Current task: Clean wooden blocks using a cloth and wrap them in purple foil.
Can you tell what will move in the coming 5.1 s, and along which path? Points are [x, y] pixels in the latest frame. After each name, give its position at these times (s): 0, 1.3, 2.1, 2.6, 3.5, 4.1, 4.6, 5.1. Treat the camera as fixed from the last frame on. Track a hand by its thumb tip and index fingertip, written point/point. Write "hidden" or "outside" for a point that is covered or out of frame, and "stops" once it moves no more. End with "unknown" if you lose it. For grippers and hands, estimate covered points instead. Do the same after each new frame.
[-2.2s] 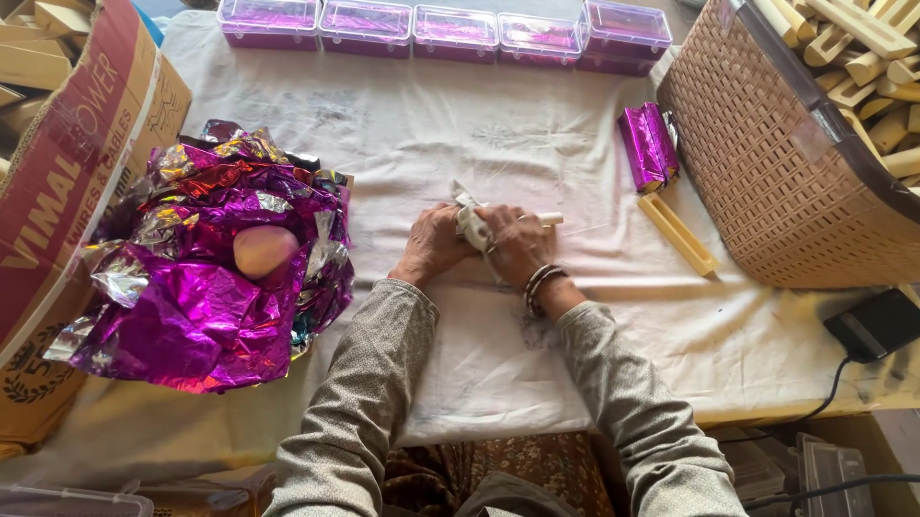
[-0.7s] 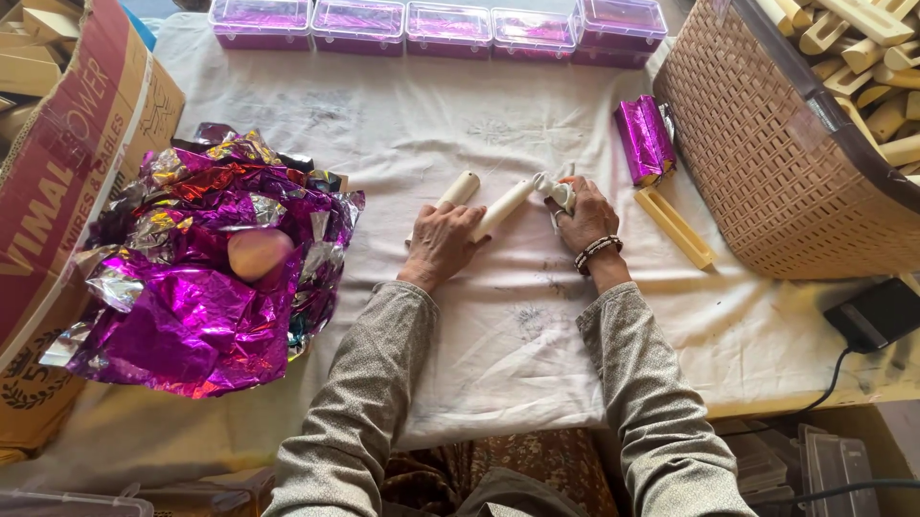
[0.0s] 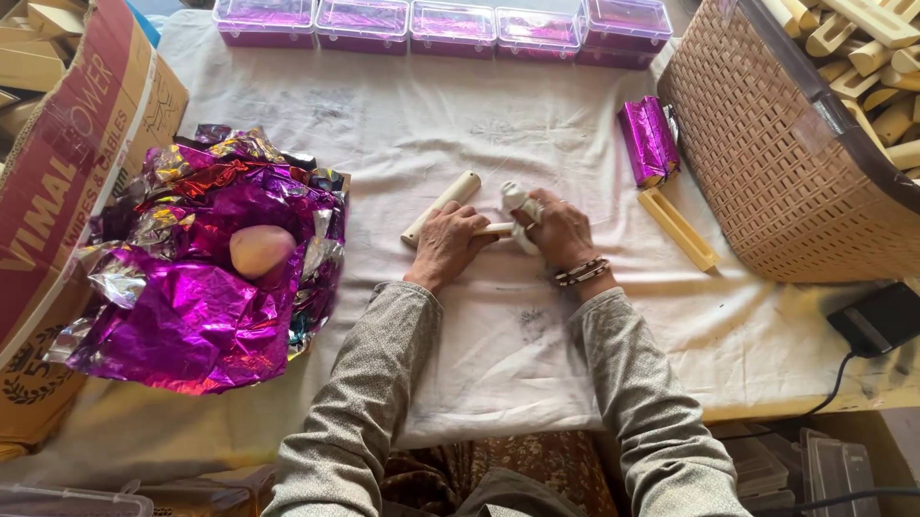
white cleaning cloth: [520, 210] [494, 223] [547, 193] [516, 208] [555, 191] [517, 200] [481, 220] [561, 188]
cream wooden block: [440, 208] [440, 208] [440, 208] [440, 208] [454, 205] [489, 229] [519, 222] [512, 211]
cream wooden block: [497, 230] [512, 218] [508, 219] [499, 226] [430, 179] [423, 182] stops
left hand: [495, 239]/[487, 230] [489, 239]/[469, 172] [491, 238]/[492, 191] [494, 240]/[491, 187] [458, 222]/[435, 209] [483, 245]/[473, 226] [484, 231]/[477, 192] [484, 223]/[486, 205]
right hand: [513, 211]/[528, 198] [497, 230]/[498, 216] [544, 205]/[554, 194] [515, 217]/[527, 205] [556, 203]/[572, 186] [516, 219]/[528, 201] [486, 236]/[495, 202] [556, 200]/[572, 181]

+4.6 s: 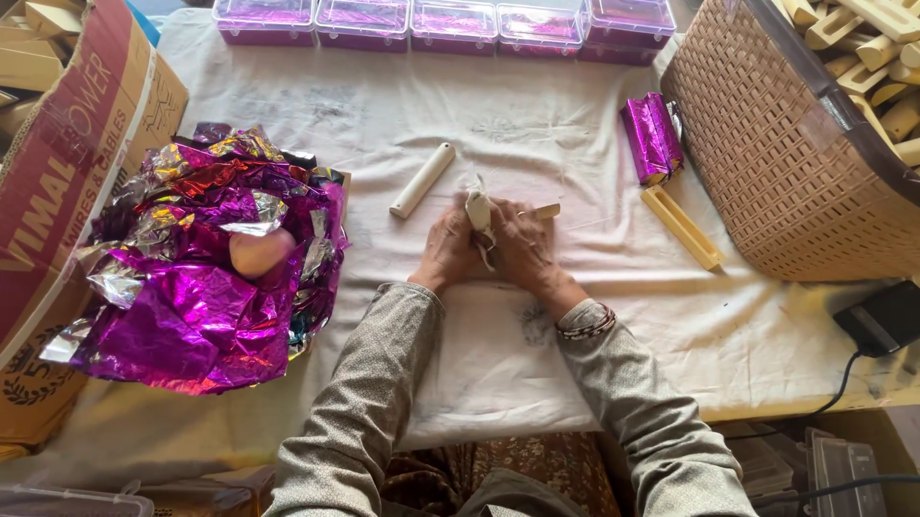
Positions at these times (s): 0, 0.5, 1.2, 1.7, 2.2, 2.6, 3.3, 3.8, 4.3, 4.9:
white cleaning cloth: [480, 217] [561, 184] [539, 180] [540, 187] [499, 200] [540, 187] [555, 179] [522, 199] [620, 194] [617, 195]
cream wooden block: [517, 218] [510, 207] [516, 214] [507, 216] [486, 217] [478, 191] [482, 186] [482, 186] [482, 186] [525, 184]
cream wooden block: [423, 180] [423, 180] [423, 180] [423, 180] [423, 180] [429, 171] [504, 209] [495, 216] stops
left hand: [483, 228]/[475, 188] [483, 220]/[485, 202] [492, 229]/[500, 206] [478, 226]/[492, 207] [472, 224]/[481, 210] [439, 211]/[442, 177] [470, 211]/[478, 176] [477, 227]/[477, 182] [475, 224]/[476, 186] [466, 225]/[466, 207]
right hand: [484, 233]/[493, 198] [556, 196]/[571, 177] [533, 194]/[550, 178] [533, 198]/[549, 187] [502, 213]/[515, 196] [540, 203]/[561, 179] [547, 184]/[565, 174] [521, 214]/[536, 200] [508, 221]/[513, 191] [535, 196]/[540, 179]

